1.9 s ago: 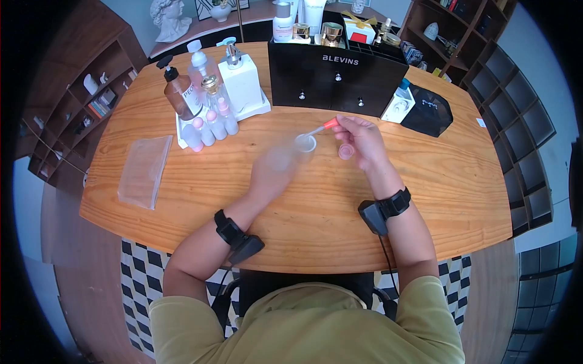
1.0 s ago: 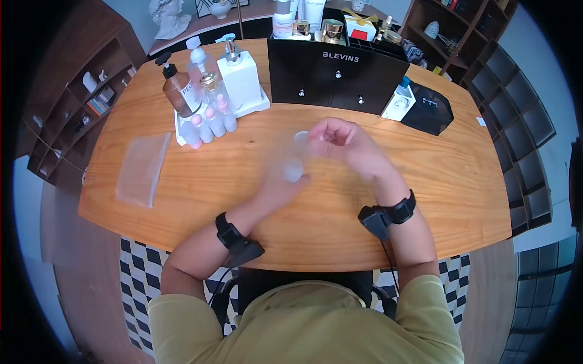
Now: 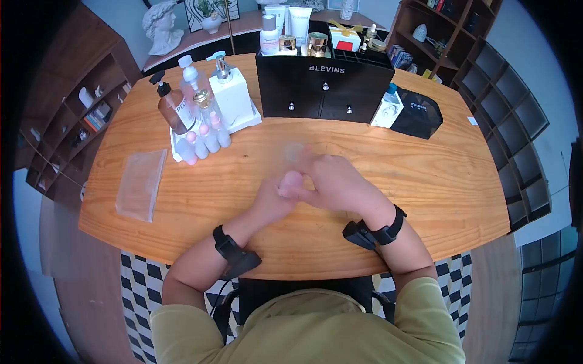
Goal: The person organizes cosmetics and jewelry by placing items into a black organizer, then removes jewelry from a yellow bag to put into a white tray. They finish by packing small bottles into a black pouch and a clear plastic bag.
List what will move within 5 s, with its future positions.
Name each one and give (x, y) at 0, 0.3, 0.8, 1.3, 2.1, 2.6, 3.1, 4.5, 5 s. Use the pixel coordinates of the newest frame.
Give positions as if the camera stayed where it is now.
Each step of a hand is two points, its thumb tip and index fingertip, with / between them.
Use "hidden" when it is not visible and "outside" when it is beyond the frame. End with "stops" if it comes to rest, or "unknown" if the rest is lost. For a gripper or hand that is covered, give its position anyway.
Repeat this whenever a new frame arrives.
frosted squeeze bottle: (287, 188) (286, 190) (287, 190) (285, 190) (282, 190) (285, 192) (282, 187) (253, 122) (254, 119)
wide flat pink cap: (292, 180) (292, 182) (292, 184) (295, 187) (285, 182) (291, 185) (285, 178) (256, 130) (256, 130)
left hand: (305, 191)/(305, 183) (305, 194)/(305, 185) (302, 195)/(308, 185) (301, 193)/(293, 188) (300, 184)/(289, 187) (303, 186)/(289, 191) (299, 182)/(287, 183) (250, 128)/(250, 113) (215, 123)/(215, 119)
right hand: (290, 191)/(297, 179) (289, 194)/(299, 187) (281, 195)/(301, 190) (285, 178)/(301, 190) (356, 52)/(363, 56) (348, 39)/(354, 40) (354, 51)/(353, 61) (327, 177)/(326, 181) (326, 177)/(328, 185)

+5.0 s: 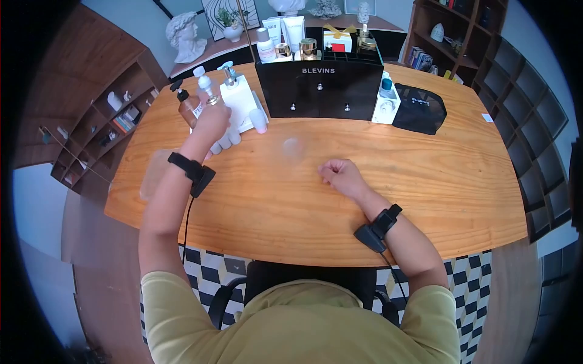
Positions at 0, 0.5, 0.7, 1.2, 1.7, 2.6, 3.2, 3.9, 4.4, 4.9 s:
small clear spray bottle: hidden (285, 186) (306, 189) (311, 183) (310, 215) (310, 193) (309, 192) (308, 190) stops
pink spray pump top: hidden hidden (304, 175) (330, 165) (321, 199) (321, 173) (320, 173) (316, 169) (316, 164) (316, 162)
left hand: (225, 123)/(224, 119) (279, 177)/(278, 171) (304, 186)/(304, 170) (318, 193)/(319, 181) (321, 223)/(325, 217) (323, 197)/(324, 193) (322, 197)/(322, 192) stops
right hand: (319, 168)/(322, 176) (301, 200)/(304, 182) (300, 202)/(304, 184) (316, 166)/(330, 180) (298, 202)/(326, 204) (310, 185)/(326, 180) (311, 183)/(327, 179) (310, 184)/(324, 175) (310, 178)/(320, 174) (311, 176)/(315, 169)

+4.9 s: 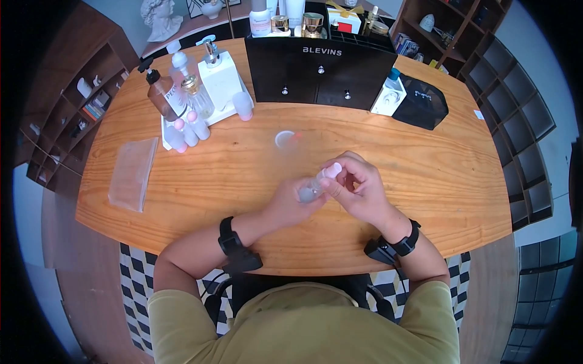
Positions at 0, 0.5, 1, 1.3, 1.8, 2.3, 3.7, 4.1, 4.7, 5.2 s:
dropper with red bulb: (291, 139) (291, 139) (291, 139) (291, 139) (293, 140) (292, 141) (287, 124) (287, 123) (287, 124) (296, 138)
small clear spray bottle: (311, 190) (273, 138) (265, 149) stops
pink spray pump top: (332, 170) (268, 111) (262, 131) (261, 128) (252, 120) (252, 120) (246, 117) (246, 117) (247, 117) (262, 129)
left hand: (327, 197)/(321, 197) (289, 146)/(282, 132) (271, 153)/(263, 141) (266, 139)/(262, 127) (259, 125)/(255, 118) (261, 126)/(255, 118) (256, 122)/(251, 118) (255, 122)/(250, 118) (256, 122)/(251, 118) (270, 141)/(263, 127)
right hand: (321, 184)/(325, 175) (337, 154)/(332, 157) (318, 167)/(320, 167) (297, 148)/(300, 139) (303, 131)/(301, 132) (299, 135)/(299, 136) (306, 111)/(302, 115) (308, 110)/(302, 115) (306, 111)/(301, 116) (305, 124)/(304, 125)

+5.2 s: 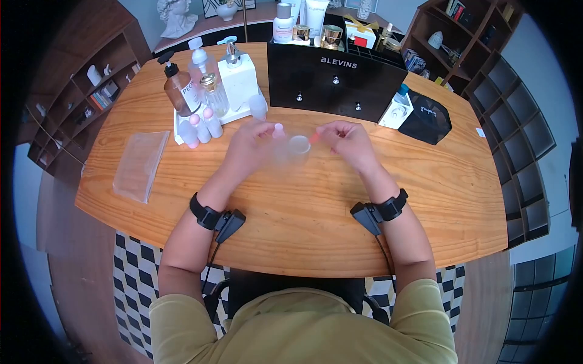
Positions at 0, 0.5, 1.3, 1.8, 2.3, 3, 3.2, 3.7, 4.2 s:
small clear spray bottle: (280, 151) (291, 147) (301, 166) (302, 167) (302, 169) (300, 172) (297, 186) (296, 177) (302, 175)
pink spray pump top: (278, 131) (292, 130) (319, 144) (324, 152) (322, 154) (322, 152) (328, 159) (331, 162) (336, 160)
left hand: (286, 144)/(279, 130) (293, 159)/(294, 148) (310, 179)/(309, 158) (307, 183)/(312, 159) (309, 184)/(313, 159) (305, 183)/(310, 163) (305, 188)/(319, 174) (318, 190)/(315, 174) (313, 175)/(302, 163)
right hand: (319, 130)/(318, 131) (299, 150)/(301, 132) (313, 160)/(311, 140) (317, 169)/(317, 150) (310, 168)/(319, 154) (310, 166)/(325, 162) (307, 168)/(324, 171) (296, 160)/(314, 173) (304, 148)/(315, 167)

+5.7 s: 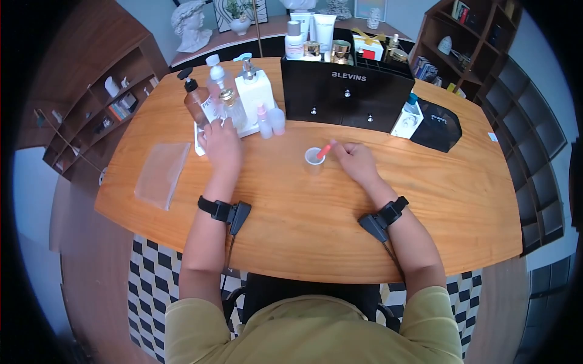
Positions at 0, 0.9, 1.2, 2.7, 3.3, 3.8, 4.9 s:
small frosted cylindrical bottle: hidden (309, 175) (314, 181) (312, 184) (312, 182) (313, 183) (278, 142)
small round pink cap: hidden (325, 149) (330, 169) (326, 172) hidden hidden (340, 159)
left hand: (234, 129)/(229, 119) (323, 186)/(327, 163) (329, 184)/(327, 164) (330, 191)/(327, 187) (325, 186)/(323, 181) (326, 189)/(324, 181) (300, 150)/(296, 145)
right hand: (334, 142)/(347, 164) (308, 168)/(316, 163) (315, 159)/(337, 176) (311, 174)/(333, 178) (321, 182)/(336, 174) (314, 177)/(335, 183) (338, 167)/(344, 160)

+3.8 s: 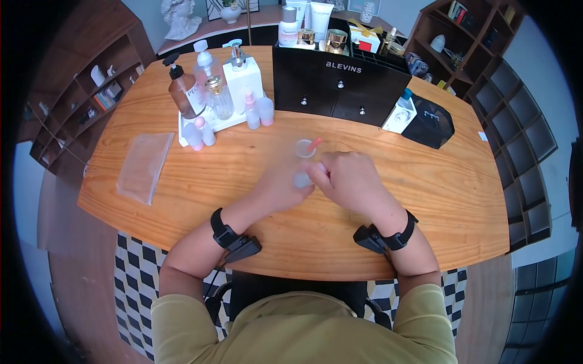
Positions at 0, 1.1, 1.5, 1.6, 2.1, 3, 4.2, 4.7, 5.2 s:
small frosted cylindrical bottle: (303, 177) (267, 134) (278, 137) (282, 143) (285, 151) (286, 154) (285, 155) (283, 150) (297, 152)
small round pink cap: hidden (332, 153) (324, 162) (324, 162) (324, 162) (324, 162) (324, 162) (324, 162) (328, 136)
left hand: (317, 184)/(315, 175) (290, 142)/(286, 137) (290, 144)/(283, 137) (295, 153)/(287, 150) (300, 161)/(289, 156) (305, 168)/(293, 157) (303, 171)/(293, 158) (300, 161)/(286, 151) (308, 171)/(305, 160)
right hand: (306, 171)/(328, 179) (330, 161)/(336, 154) (318, 153)/(323, 146) (313, 148)/(315, 143) (321, 139)/(319, 142) (334, 127)/(331, 132) (335, 124)/(328, 124) (322, 149)/(327, 142) (326, 147)/(326, 140)

